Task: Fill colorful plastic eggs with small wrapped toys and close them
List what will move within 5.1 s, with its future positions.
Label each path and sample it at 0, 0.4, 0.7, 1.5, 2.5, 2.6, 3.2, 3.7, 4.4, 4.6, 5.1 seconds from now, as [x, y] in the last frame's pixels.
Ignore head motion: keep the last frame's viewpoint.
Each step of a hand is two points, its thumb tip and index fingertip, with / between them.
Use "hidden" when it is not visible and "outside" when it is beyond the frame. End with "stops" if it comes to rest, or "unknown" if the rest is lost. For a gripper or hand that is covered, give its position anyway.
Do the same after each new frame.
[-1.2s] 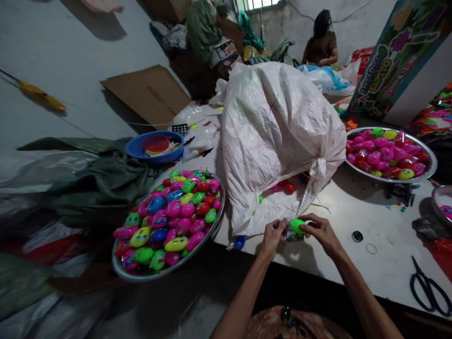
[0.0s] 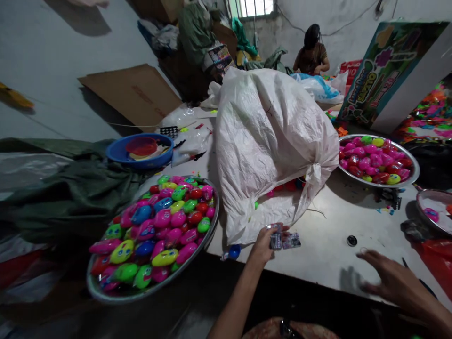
red plastic egg: hidden hidden [290, 224] [294, 228] [299, 235] [298, 235] [300, 235] hidden hidden hidden hidden
red plastic egg: hidden hidden hidden hidden hidden hidden hidden hidden [281, 208] [286, 223] [297, 228]
bunch of small printed wrappers: [276, 238] [264, 230] [267, 228] [273, 234] [279, 233] [279, 232] [290, 238] [271, 237] [259, 231] [267, 230] [271, 231]
left hand: [280, 225]/[283, 226] [273, 224]/[270, 225] [278, 224]/[274, 226] [284, 228]/[280, 236] [290, 228]/[289, 234] [292, 229]/[290, 229] [306, 240]/[302, 242] [275, 225]/[278, 225] [270, 226]/[266, 226] [279, 226]/[277, 229] [277, 222]/[277, 235]
right hand: [361, 272]/[351, 251] [286, 194]/[285, 189] [290, 222]/[289, 219] [299, 226]/[298, 225] [301, 238]/[301, 230] [301, 240]/[300, 231] [304, 245]/[303, 227] [378, 288]/[375, 269] [282, 206]/[280, 204] [292, 224]/[291, 220] [302, 230]/[302, 225]

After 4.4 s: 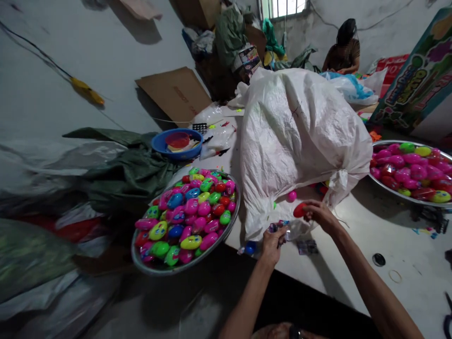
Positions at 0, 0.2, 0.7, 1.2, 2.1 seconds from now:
red plastic egg: [301, 210] [306, 227] [318, 234] [316, 237] [320, 237]
bunch of small printed wrappers: [277, 230] [286, 230] [289, 232] [300, 235] [308, 238]
left hand: [289, 227]/[285, 227] [298, 228]/[296, 231] [297, 224]/[295, 237] [314, 233]/[312, 239] [323, 238]/[322, 241]
right hand: [302, 209]/[300, 206] [313, 228]/[312, 225] [324, 237]/[323, 231] [323, 248]/[324, 242] [325, 250]/[326, 241]

